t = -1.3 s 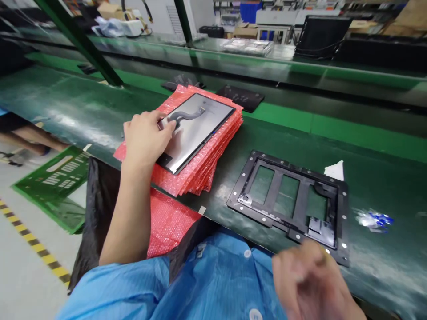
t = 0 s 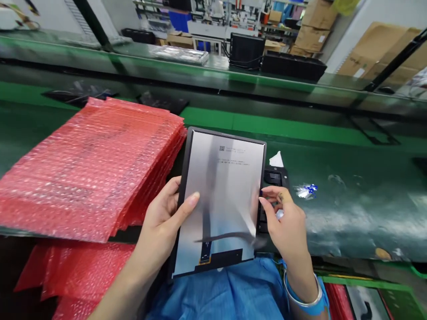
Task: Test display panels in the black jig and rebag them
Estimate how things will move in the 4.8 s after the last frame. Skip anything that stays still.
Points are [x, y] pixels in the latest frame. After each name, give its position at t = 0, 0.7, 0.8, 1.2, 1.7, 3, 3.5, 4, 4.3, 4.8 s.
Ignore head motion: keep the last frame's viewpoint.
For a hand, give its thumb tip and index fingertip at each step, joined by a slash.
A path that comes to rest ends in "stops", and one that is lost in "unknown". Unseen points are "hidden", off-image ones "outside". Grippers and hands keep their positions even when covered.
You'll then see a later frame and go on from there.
display panel with ribbon cable: [220, 201] [217, 185] [219, 186] [237, 183] [284, 184] [249, 199] [242, 198] [242, 197] [242, 197] [242, 193]
left hand: [204, 194]/[198, 183] [207, 179]/[198, 164] [209, 179]/[202, 165] [223, 176]/[224, 164] [185, 186]/[181, 166] [206, 205]/[214, 191] [208, 204]/[215, 192] [231, 205]/[229, 191] [289, 236]/[289, 220] [260, 180]/[263, 168]
right hand: [263, 197]/[260, 193] [314, 187]/[313, 191] [317, 187]/[316, 191] [258, 222]/[240, 210] [311, 180]/[306, 179] [276, 184]/[277, 182] unknown

